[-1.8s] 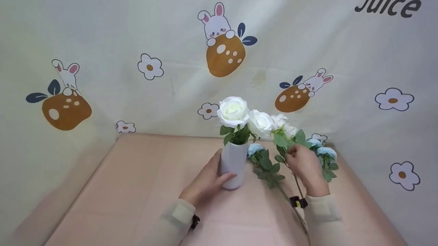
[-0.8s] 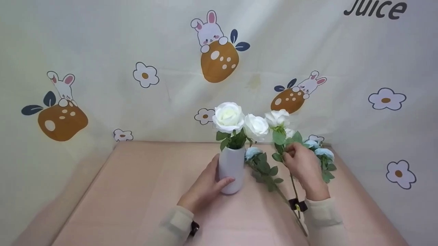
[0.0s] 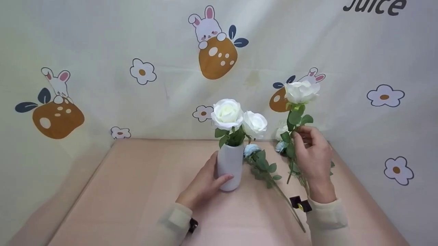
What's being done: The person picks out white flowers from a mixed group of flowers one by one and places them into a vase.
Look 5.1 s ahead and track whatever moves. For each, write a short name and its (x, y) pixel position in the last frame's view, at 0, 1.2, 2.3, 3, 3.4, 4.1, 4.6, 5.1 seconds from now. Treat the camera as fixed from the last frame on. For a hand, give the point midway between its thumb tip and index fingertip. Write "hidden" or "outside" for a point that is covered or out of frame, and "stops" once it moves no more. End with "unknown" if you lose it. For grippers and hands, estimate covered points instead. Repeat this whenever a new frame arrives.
white rose with leafy stem: (300, 99) (309, 88) (308, 111) (266, 115) (256, 119) (250, 121) (244, 119) (245, 118)
right hand: (294, 133) (284, 129) (267, 134) (243, 143) (242, 145) (241, 146) (238, 145) (243, 145)

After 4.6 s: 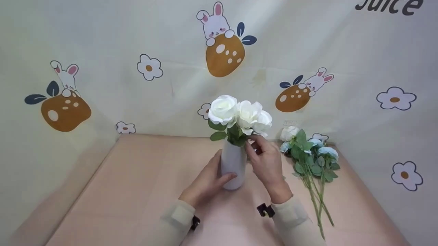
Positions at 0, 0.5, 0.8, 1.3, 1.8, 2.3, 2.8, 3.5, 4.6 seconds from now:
large white rose with leafy stem: (290, 134) (290, 134) (290, 134) (290, 134) (290, 134) (290, 134) (290, 134) (291, 128) (290, 109)
right hand: (243, 143) (248, 144) (254, 146) (264, 145) (282, 149) unknown

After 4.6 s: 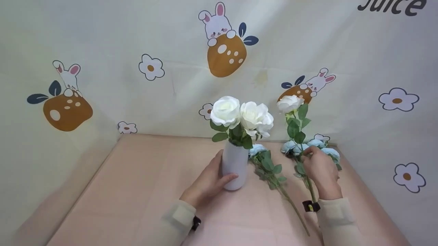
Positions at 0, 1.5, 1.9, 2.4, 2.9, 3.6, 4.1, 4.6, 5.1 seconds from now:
large white rose with leafy stem: (292, 109) (288, 98) (288, 95) (291, 91) (324, 95) (401, 144) (422, 146) (417, 149) (401, 135)
right hand: (301, 156) (294, 147) (292, 145) (289, 144) (288, 144) (295, 142) (303, 142) (298, 143) (288, 139)

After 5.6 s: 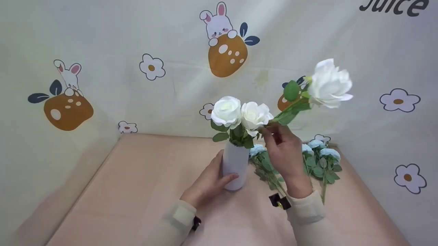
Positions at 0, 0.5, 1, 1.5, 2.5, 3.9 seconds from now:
large white rose with leafy stem: (324, 89) (284, 116) (285, 117) (271, 116) (268, 115) hidden
right hand: (261, 132) (248, 146) (269, 134) (258, 135) (255, 137) unknown

